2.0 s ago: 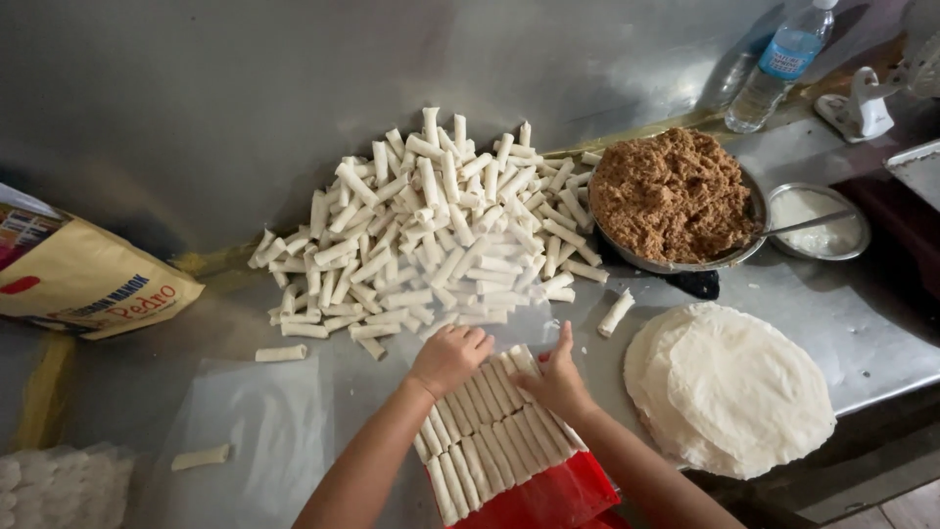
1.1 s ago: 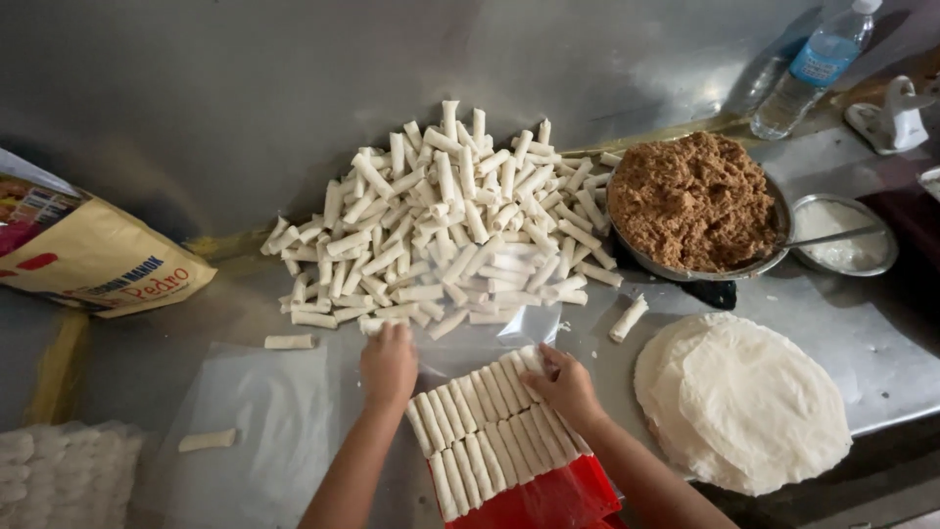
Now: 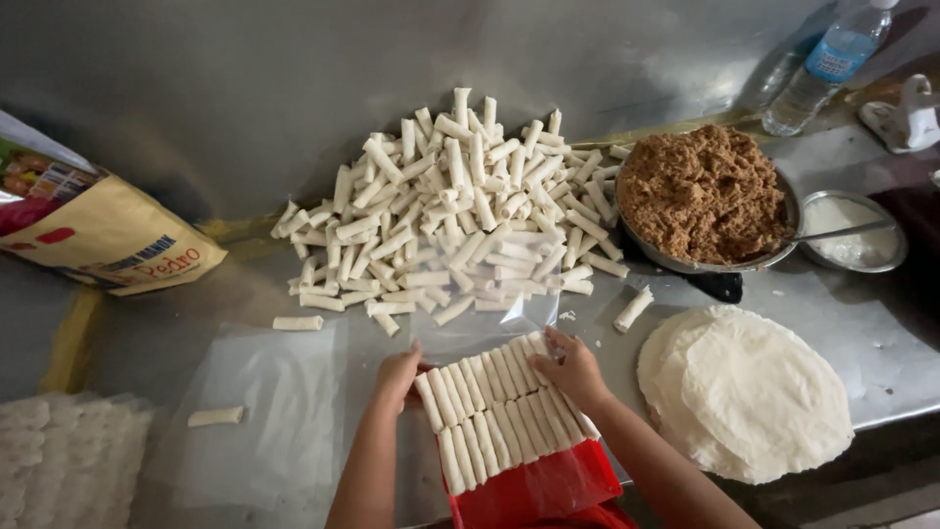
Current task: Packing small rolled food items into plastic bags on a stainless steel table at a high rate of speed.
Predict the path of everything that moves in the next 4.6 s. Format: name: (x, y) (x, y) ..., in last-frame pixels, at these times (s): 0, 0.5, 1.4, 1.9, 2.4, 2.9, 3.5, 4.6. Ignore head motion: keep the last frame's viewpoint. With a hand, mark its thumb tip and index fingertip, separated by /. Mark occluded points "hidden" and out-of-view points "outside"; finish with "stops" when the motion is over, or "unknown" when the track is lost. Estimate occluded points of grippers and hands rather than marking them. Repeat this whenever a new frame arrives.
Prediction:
left hand: (425, 344)/(428, 370) (414, 358)/(433, 364) (419, 373)/(430, 385) (409, 360)/(432, 379) (430, 398)/(431, 405) (423, 392)/(417, 393) (419, 402)/(418, 403) (574, 412)/(557, 373)
right hand: (529, 362)/(548, 332) (529, 354)/(544, 328) (426, 425)/(422, 380) (439, 416)/(426, 386) (461, 400)/(450, 382) (554, 342)/(555, 340) (551, 340)/(557, 349) (591, 383)/(602, 396)

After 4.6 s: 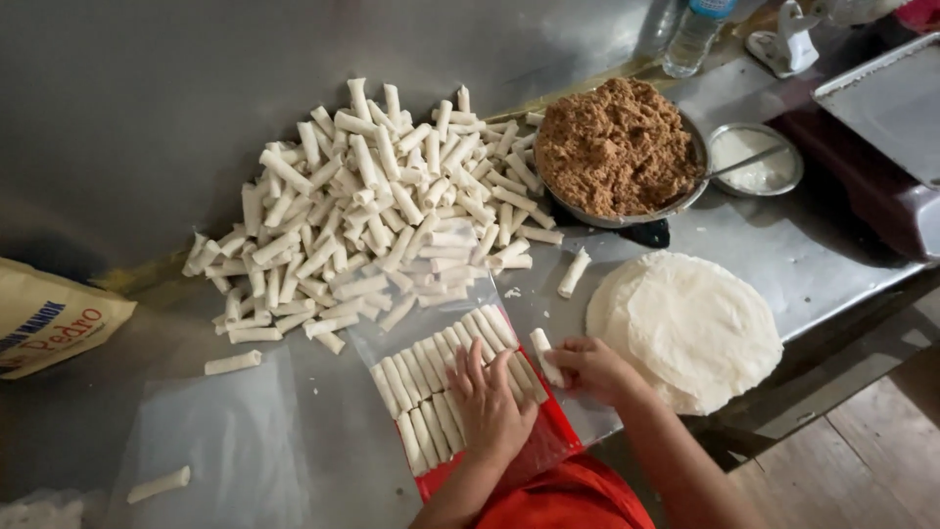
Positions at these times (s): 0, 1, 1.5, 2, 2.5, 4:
single white spring roll: (546, 357) (547, 368) (526, 384) (529, 384) hidden hidden
left hand: (533, 390)/(510, 356) (540, 394)/(513, 385) (532, 399)/(521, 367) (545, 404)/(520, 381) (541, 403)/(535, 377) (379, 412)/(375, 388)
right hand: (544, 357)/(557, 368) (565, 367)/(555, 369) (526, 377)/(530, 379) (519, 350)/(514, 345) (509, 344)/(507, 342) (527, 366)/(518, 361)

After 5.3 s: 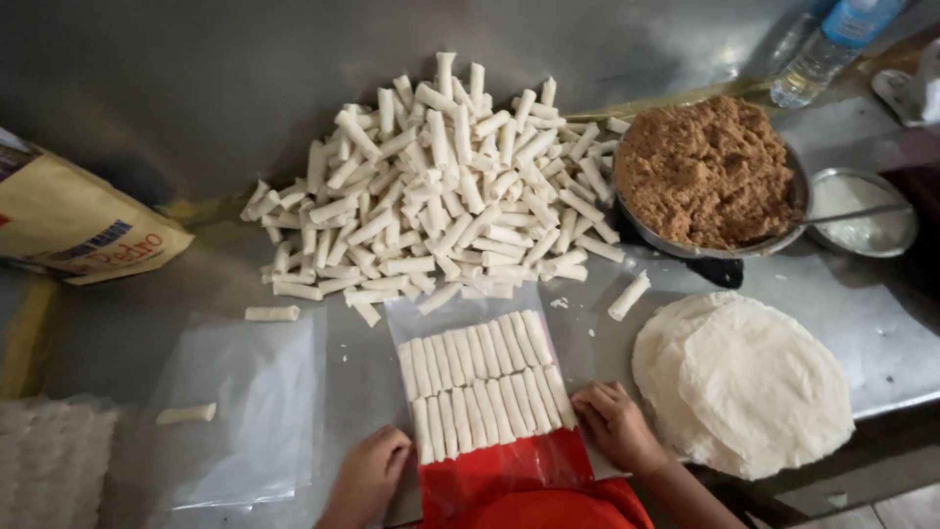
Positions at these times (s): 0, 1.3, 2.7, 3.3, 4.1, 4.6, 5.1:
clear plastic bag with rows of spring rolls: (483, 381) (481, 376) (505, 379) (506, 378) (512, 371) (497, 381) (494, 379)
flat red plastic tray: (504, 467) (532, 461) (521, 460) (557, 450) (562, 438) (574, 438) (563, 447)
left hand: (405, 449)/(403, 456) (546, 404)/(555, 374) (515, 324)/(545, 302) (466, 471)/(448, 427) (487, 478)/(482, 463) (577, 405)/(571, 393) (576, 399)/(568, 354)
right hand: (582, 406)/(578, 411) (594, 414)/(589, 406) (604, 446)/(606, 443) (611, 487)/(620, 469) (524, 500)/(526, 520) (620, 418)/(614, 401) (620, 415)/(616, 413)

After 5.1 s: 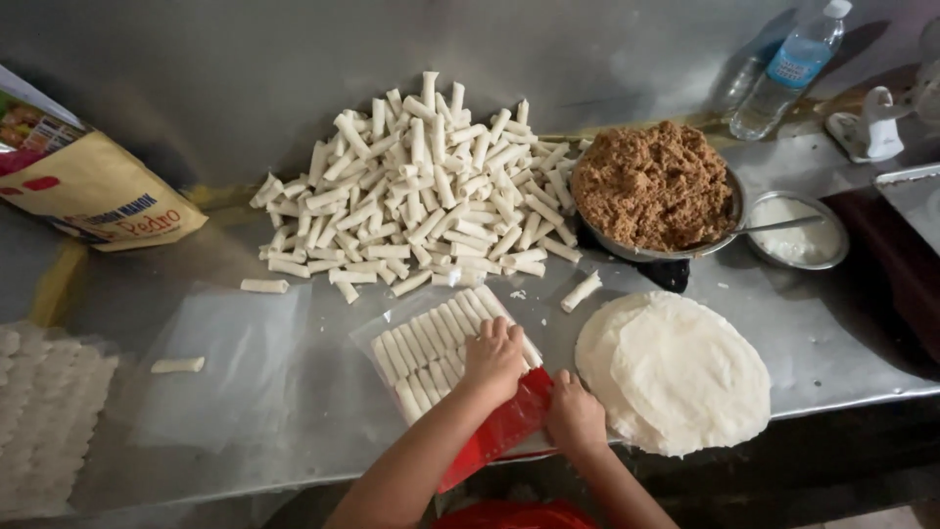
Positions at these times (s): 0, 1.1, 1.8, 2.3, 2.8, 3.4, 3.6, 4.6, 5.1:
clear plastic bag with rows of spring rolls: (448, 353) (447, 357) (437, 364) (438, 361) (438, 372) (438, 365) (439, 365) (434, 356) (434, 359)
flat red plastic tray: (507, 420) (481, 424) (508, 392) (512, 400) (498, 374) (500, 379) (500, 380) (509, 341) (530, 337)
left hand: (519, 374)/(515, 333) (409, 443)/(407, 445) (470, 413)/(474, 414) (514, 357)/(517, 355) (393, 301)/(405, 300) (394, 287)/(411, 296) (393, 282)/(411, 297) (386, 279)/(417, 297) (506, 320)/(506, 304)
right hand: (562, 395)/(559, 394) (463, 457)/(436, 473) (517, 422)/(519, 441) (533, 375)/(527, 368) (496, 384)/(484, 364) (508, 339)/(514, 350) (503, 355)/(488, 342) (416, 354)/(413, 303) (518, 382)/(484, 383)

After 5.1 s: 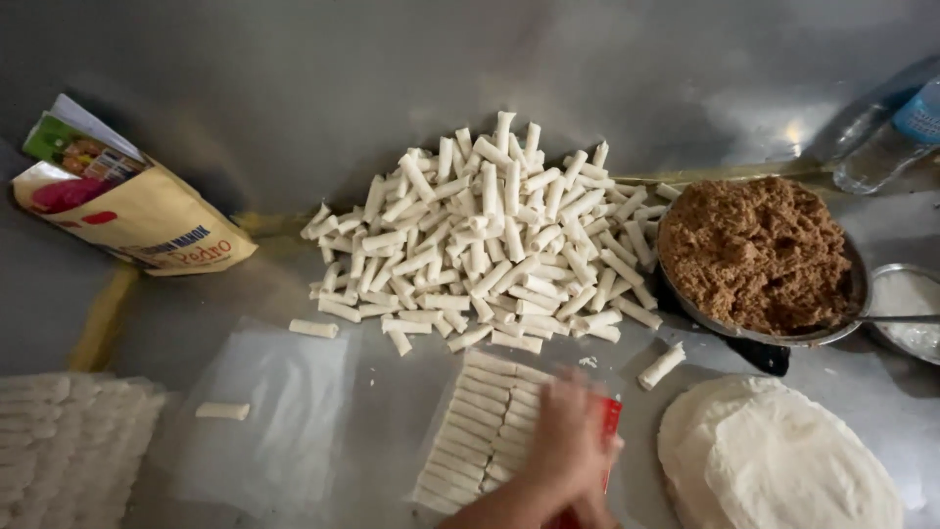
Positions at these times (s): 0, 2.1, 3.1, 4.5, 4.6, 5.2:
clear plastic bag with rows of spring rolls: (495, 435) (553, 502) (544, 455) (544, 448) (504, 440) (589, 455)
flat red plastic tray: (607, 422) (612, 446) (555, 403) (600, 223) stops
left hand: (583, 403)/(581, 382) (560, 449)/(525, 414) (508, 466)/(492, 422) (506, 465)/(492, 420) (501, 463)/(489, 413) (531, 422)/(510, 390)
right hand: (590, 472)/(547, 463) outside (622, 466)/(628, 418) (587, 357)/(568, 314) (513, 496)/(496, 380) (629, 430)/(619, 438)

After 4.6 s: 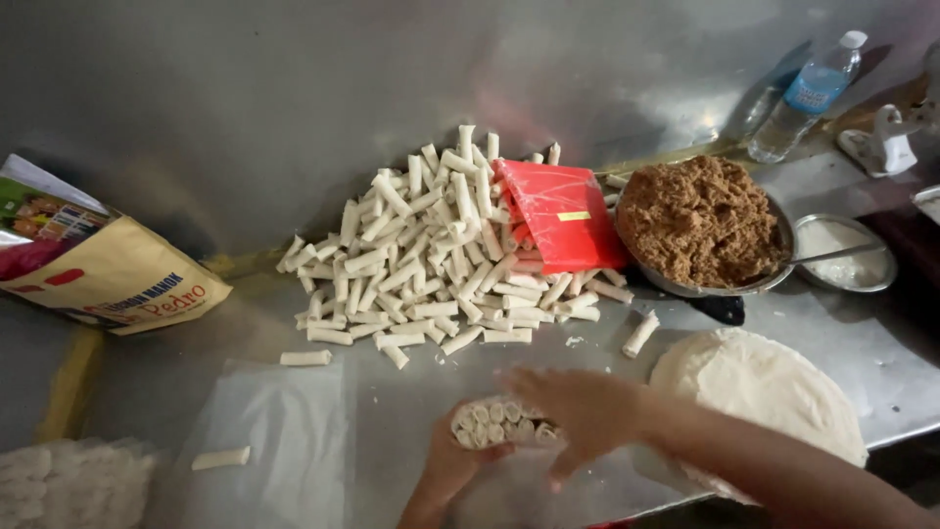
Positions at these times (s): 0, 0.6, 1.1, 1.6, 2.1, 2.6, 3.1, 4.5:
clear plastic bag with rows of spring rolls: (511, 426) (591, 424) (538, 384) (542, 401) (543, 395) (544, 383) (535, 388) (531, 382)
left hand: (513, 447)/(492, 405) (533, 405)/(507, 381) (484, 422)/(467, 399) (502, 468)/(506, 469) (495, 477)/(493, 492) (490, 473)/(490, 486) (495, 473)/(490, 471) (538, 490)/(528, 466)
right hand: (534, 463)/(498, 365) (622, 390)/(614, 401) (564, 435)/(546, 448) (548, 517)/(522, 497) (516, 454)/(505, 422) (499, 451)/(489, 409) (490, 441)/(477, 422) (492, 456)/(487, 386)

